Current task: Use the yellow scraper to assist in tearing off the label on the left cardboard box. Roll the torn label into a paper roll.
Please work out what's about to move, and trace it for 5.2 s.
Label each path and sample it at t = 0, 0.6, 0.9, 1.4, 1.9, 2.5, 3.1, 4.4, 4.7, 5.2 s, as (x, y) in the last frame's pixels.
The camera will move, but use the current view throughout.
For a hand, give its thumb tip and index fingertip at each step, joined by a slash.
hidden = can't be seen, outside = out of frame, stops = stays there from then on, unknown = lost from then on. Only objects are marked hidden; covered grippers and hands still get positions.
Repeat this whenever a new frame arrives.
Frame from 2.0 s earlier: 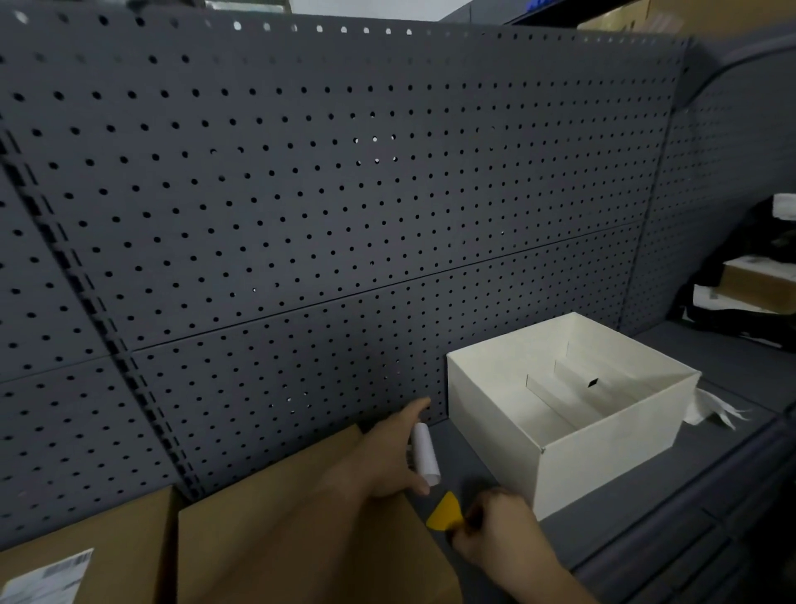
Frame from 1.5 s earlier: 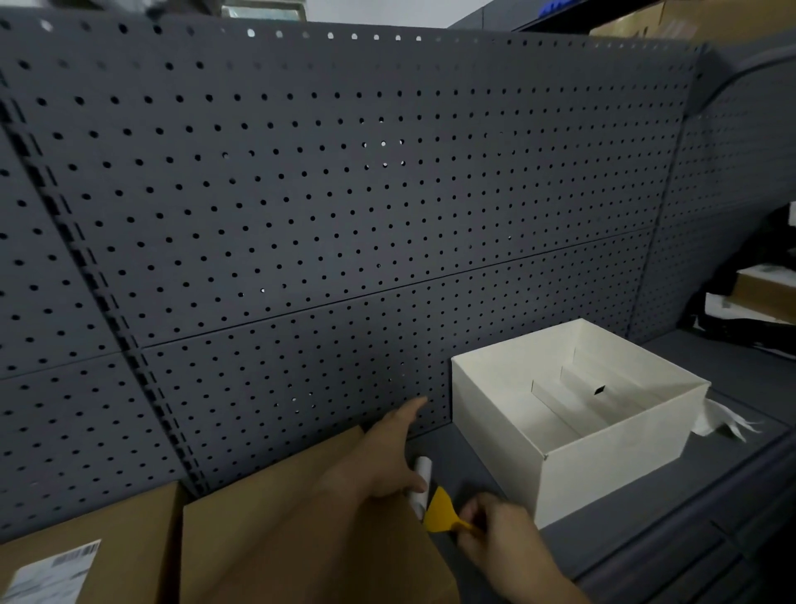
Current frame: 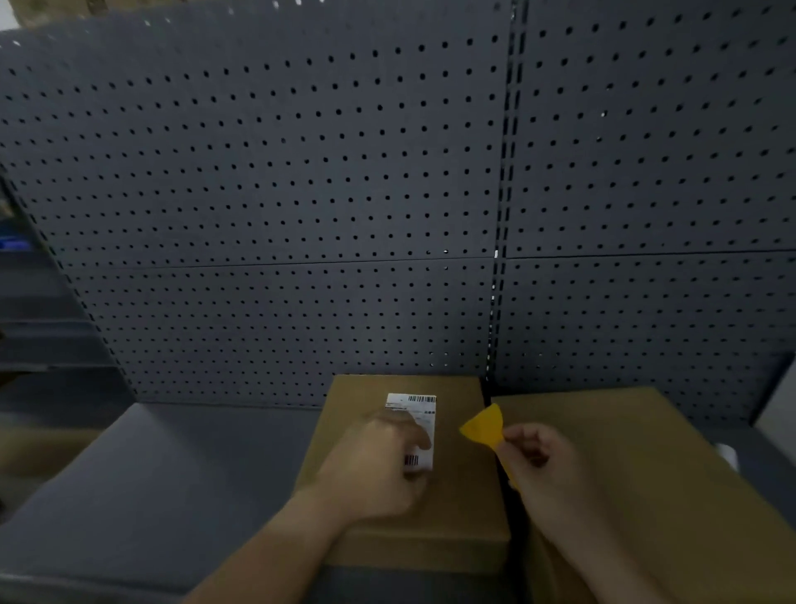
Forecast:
yellow plastic scraper: (489, 435) (483, 427) (484, 427) (464, 466) (445, 478) (483, 458) (548, 455) (577, 486) stops
left hand: (432, 469)/(434, 439) (427, 461)/(420, 461) (427, 459)/(417, 463) (423, 468)/(428, 471) (427, 459)/(425, 464) (420, 445)/(418, 454) (422, 444)/(419, 453) (400, 462)/(398, 467) (399, 454)/(400, 461) (405, 460)/(395, 452)
right hand: (497, 442)/(499, 437) (492, 439)/(495, 434) (493, 441)/(494, 436) (476, 469)/(472, 470) (450, 470)/(445, 481) (498, 453)/(489, 454) (560, 467)/(560, 465) (420, 453)/(421, 456) (411, 455)/(411, 438) (407, 450)/(419, 454)

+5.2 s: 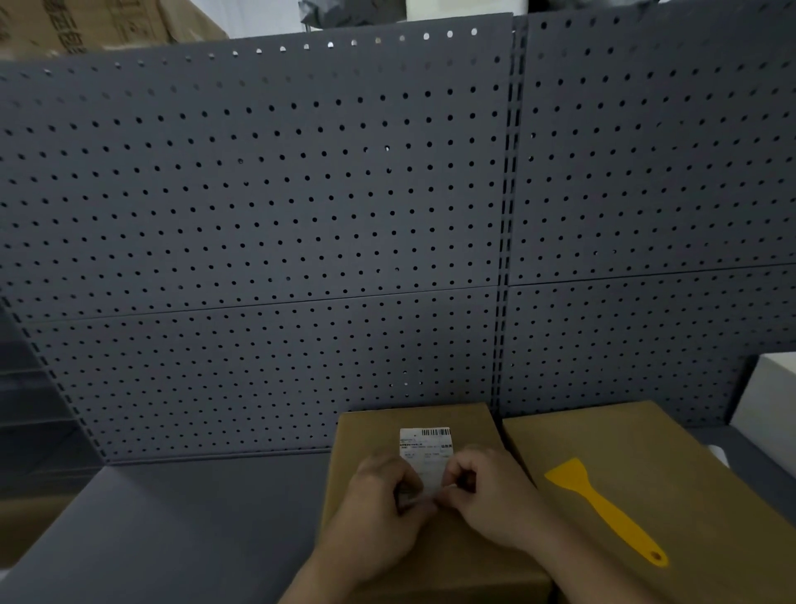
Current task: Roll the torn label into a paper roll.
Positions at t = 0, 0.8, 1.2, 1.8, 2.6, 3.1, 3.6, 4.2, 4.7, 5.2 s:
white barcode label paper: (425, 458) (427, 457) (427, 461) (426, 458) (423, 452) (424, 454) (425, 452) (425, 448) (423, 446) (424, 440)
left hand: (435, 500)/(422, 492) (429, 482)/(418, 493) (426, 500)/(415, 472) (420, 472)/(413, 477) (423, 465)/(418, 463) (419, 493)/(415, 459) (413, 459)/(415, 456) (402, 450)/(403, 463) (399, 456)/(399, 467) (400, 455)/(408, 458)
right hand: (434, 488)/(447, 491) (438, 481)/(448, 485) (437, 470)/(443, 476) (432, 486)/(442, 475) (429, 461)/(450, 476) (434, 464)/(446, 468) (438, 474)/(464, 480) (433, 470)/(448, 470) (437, 451)/(453, 462) (438, 449)/(449, 460)

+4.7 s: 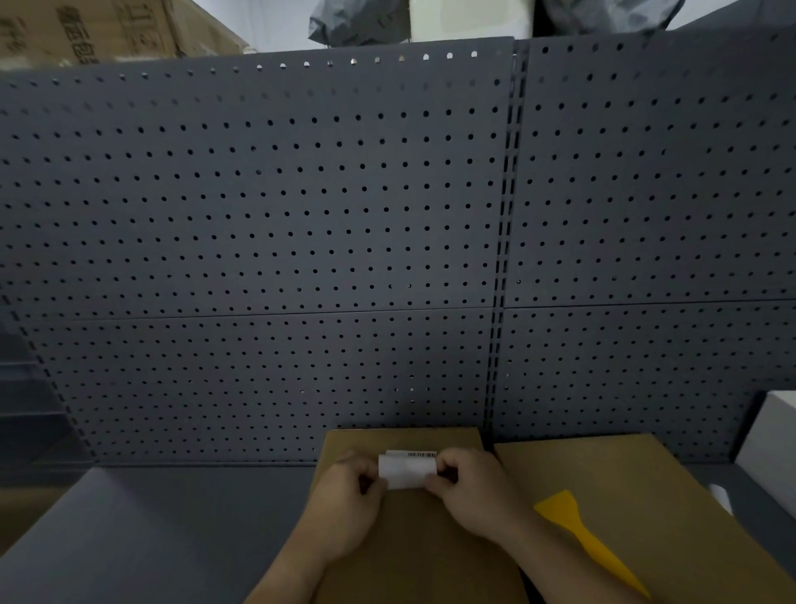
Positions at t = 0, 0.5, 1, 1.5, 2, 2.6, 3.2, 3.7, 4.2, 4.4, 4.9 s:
white barcode label paper: (408, 469) (409, 463) (412, 458) (413, 453) (411, 454) (408, 449) (410, 448) (411, 444) stops
left hand: (383, 478)/(383, 489) (384, 477)/(391, 480) (379, 462)/(389, 480) (383, 462)/(388, 473) (398, 459)/(396, 463) (401, 459)/(397, 462) (390, 451)/(388, 468) (387, 452)/(385, 473) (398, 460)/(394, 462) (393, 454)/(393, 460) (389, 446)/(390, 457)
right hand: (422, 475)/(437, 488) (423, 473)/(434, 485) (428, 471)/(437, 482) (424, 469)/(431, 476) (430, 457)/(430, 461) (428, 453)/(435, 463) (426, 455)/(430, 456) (425, 458)/(433, 463) (426, 450)/(435, 458) (425, 449)/(432, 454) (426, 450)/(433, 467)

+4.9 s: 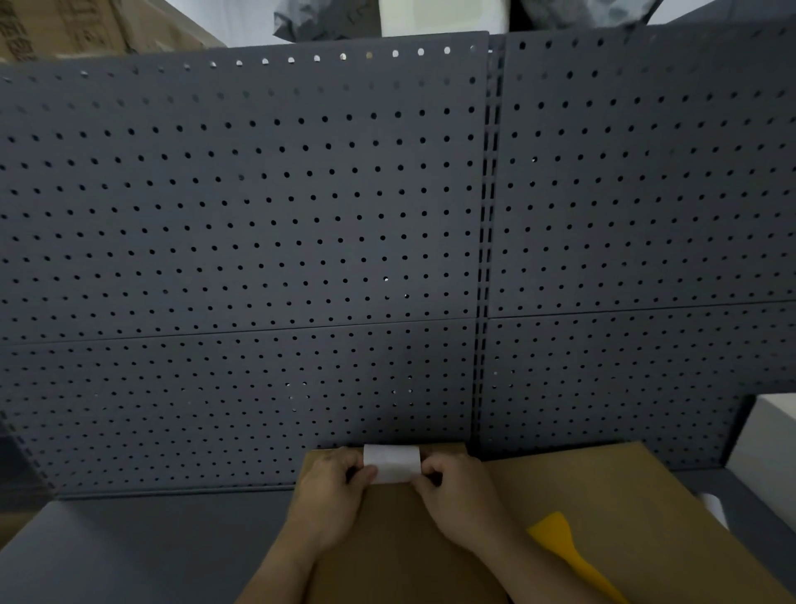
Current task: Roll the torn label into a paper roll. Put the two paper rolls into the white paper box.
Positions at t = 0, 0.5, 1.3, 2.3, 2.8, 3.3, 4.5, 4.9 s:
white barcode label paper: (392, 462) (391, 455) (387, 452) (468, 507) (710, 561) outside outside outside
white paper roll: (713, 508) (713, 508) (713, 508) (713, 508) (713, 508) (713, 508) (730, 501) outside
left hand: (372, 467)/(372, 480) (371, 462)/(377, 468) (360, 449)/(368, 459) (445, 458)/(459, 481) (649, 466)/(672, 497) outside (757, 538)/(741, 502) outside
right hand: (410, 471)/(418, 489) (410, 457)/(414, 460) (409, 457)/(410, 468) (467, 556)/(471, 451) outside/(715, 511) outside outside outside

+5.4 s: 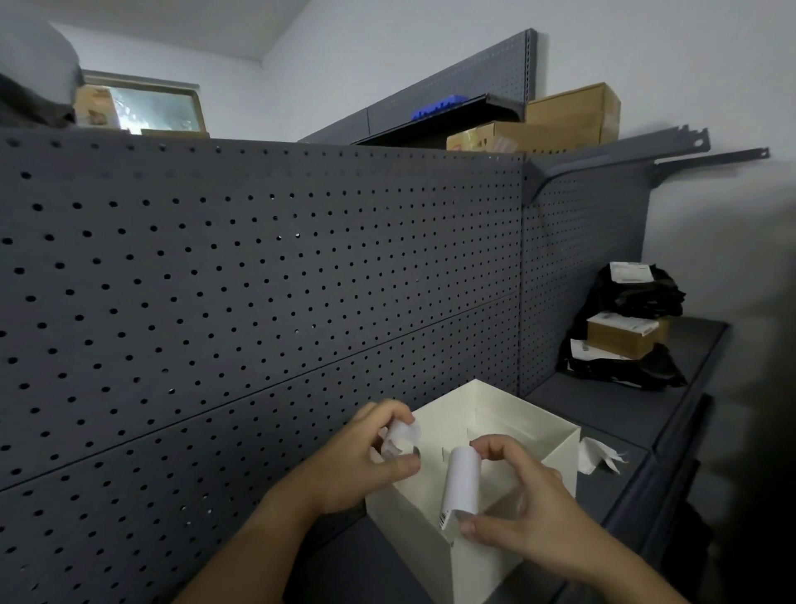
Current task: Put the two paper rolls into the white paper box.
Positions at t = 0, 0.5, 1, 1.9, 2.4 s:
white barcode label paper: (461, 486) (482, 432) hidden hidden hidden
white paper roll: (400, 440) (427, 417) (429, 459) (425, 443) (410, 484)
left hand: (417, 457)/(417, 429) (438, 437)/(429, 414) (437, 439)/(425, 441) (411, 423)/(413, 421) (387, 427)/(408, 422)
right hand: (460, 529)/(472, 449) (474, 461)/(488, 401) (470, 458)/(478, 422) (470, 452)/(476, 429) (473, 459)/(477, 429)

